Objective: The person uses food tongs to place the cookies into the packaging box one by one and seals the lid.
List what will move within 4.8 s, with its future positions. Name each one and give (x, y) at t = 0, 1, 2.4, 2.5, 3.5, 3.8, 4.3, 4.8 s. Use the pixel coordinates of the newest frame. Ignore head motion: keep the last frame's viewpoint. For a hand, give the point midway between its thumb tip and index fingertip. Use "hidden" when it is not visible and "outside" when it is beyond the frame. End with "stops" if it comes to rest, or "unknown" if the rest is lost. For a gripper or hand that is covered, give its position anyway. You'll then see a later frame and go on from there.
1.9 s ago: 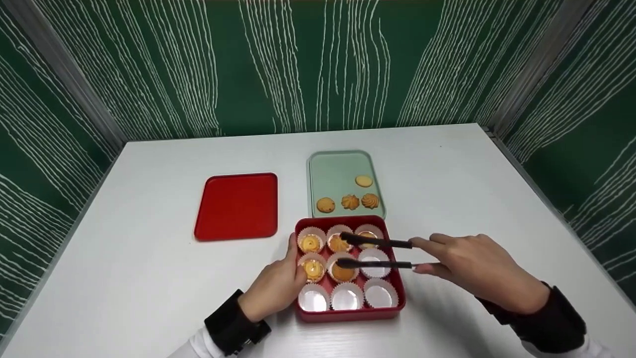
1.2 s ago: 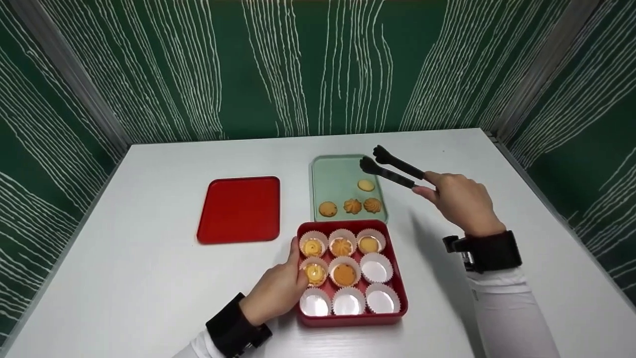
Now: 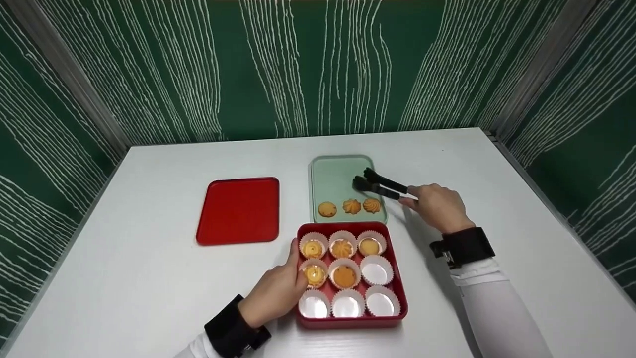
black-tipped metal food tongs: (396, 191) (406, 188) (426, 266) (425, 267) (390, 194) (381, 197) (371, 204) (369, 208)
pale smooth round cookie: (365, 183) (364, 176) (377, 268) (376, 271) stops
right hand: (418, 199) (431, 201) (461, 275) (459, 275) (415, 206) (405, 207) (391, 212) (387, 209)

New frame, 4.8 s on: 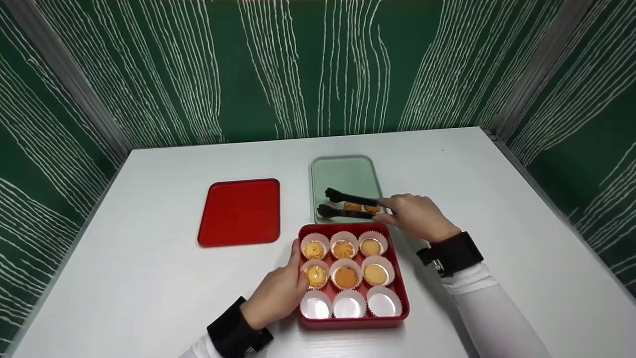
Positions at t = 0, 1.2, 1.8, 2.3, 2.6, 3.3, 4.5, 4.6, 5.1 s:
black-tipped metal food tongs: (370, 208) (375, 202) (376, 199) (381, 195) (384, 211) (375, 283) (397, 218) (402, 200) (393, 205)
round chocolate-chip cookie: (327, 209) (332, 202) (332, 196) (334, 191) (330, 210) (318, 298) (314, 308) stops
right hand: (388, 209) (395, 209) (397, 202) (401, 200) (408, 214) (398, 279) (419, 222) (425, 207) (417, 213)

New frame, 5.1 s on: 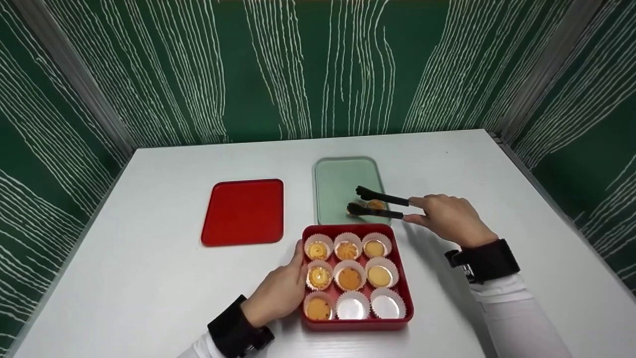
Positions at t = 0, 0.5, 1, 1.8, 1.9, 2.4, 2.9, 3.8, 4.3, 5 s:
black-tipped metal food tongs: (397, 207) (394, 208) (393, 209) (392, 207) (394, 205) (388, 209) (391, 205) (359, 187) (363, 185) (366, 184)
right hand: (421, 215) (417, 216) (416, 217) (415, 212) (415, 211) (411, 217) (415, 214) (388, 178) (392, 175) (396, 177)

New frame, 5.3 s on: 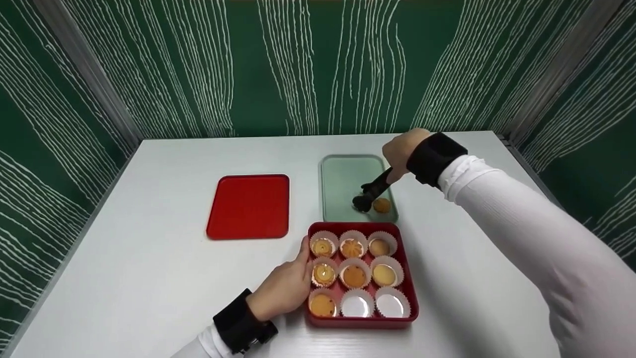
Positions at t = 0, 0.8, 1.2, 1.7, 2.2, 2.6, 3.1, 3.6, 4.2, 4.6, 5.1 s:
black-tipped metal food tongs: (380, 184) (375, 178) (372, 177) (372, 176) (376, 172) (377, 171) (394, 196) (390, 272) (387, 274) (389, 275) (396, 252)
flower-shaped cookie: (360, 203) (357, 200) (356, 198) (355, 196) (358, 193) (360, 193) (359, 220) (359, 295) (354, 302) (356, 301) (354, 307)
right hand: (410, 174) (406, 167) (405, 164) (402, 164) (408, 159) (411, 161) (426, 197) (429, 270) (423, 274) (423, 275) (426, 252)

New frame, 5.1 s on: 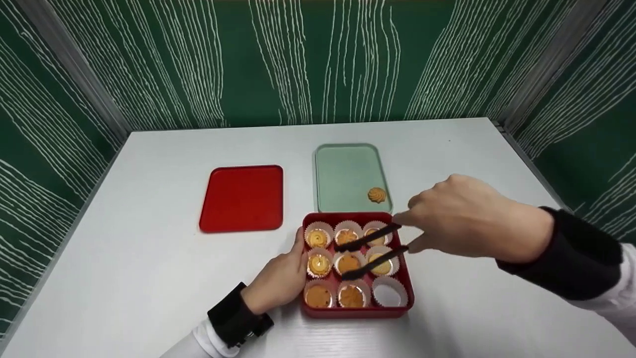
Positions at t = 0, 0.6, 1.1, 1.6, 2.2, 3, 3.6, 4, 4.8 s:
black-tipped metal food tongs: (392, 242) (423, 188) (417, 196) (414, 197) (415, 195) (433, 222) (447, 274) (444, 279) (440, 280)
swirled round cookie: (377, 195) (377, 195) (377, 195) (377, 193) (374, 194) (377, 227) (392, 283) (390, 290) (386, 292)
right hand: (422, 241) (446, 191) (436, 200) (435, 202) (435, 199) (458, 225) (473, 275) (468, 281) (465, 283)

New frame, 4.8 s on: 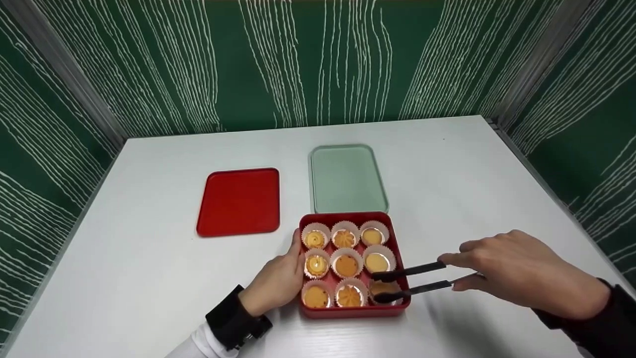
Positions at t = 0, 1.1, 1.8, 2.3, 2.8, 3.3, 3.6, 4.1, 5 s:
black-tipped metal food tongs: (437, 276) (432, 270) (429, 265) (437, 212) (442, 177) (425, 187) stops
right hand: (461, 279) (466, 273) (460, 268) (462, 216) (465, 184) (444, 206) (439, 208) (436, 208) (395, 225)

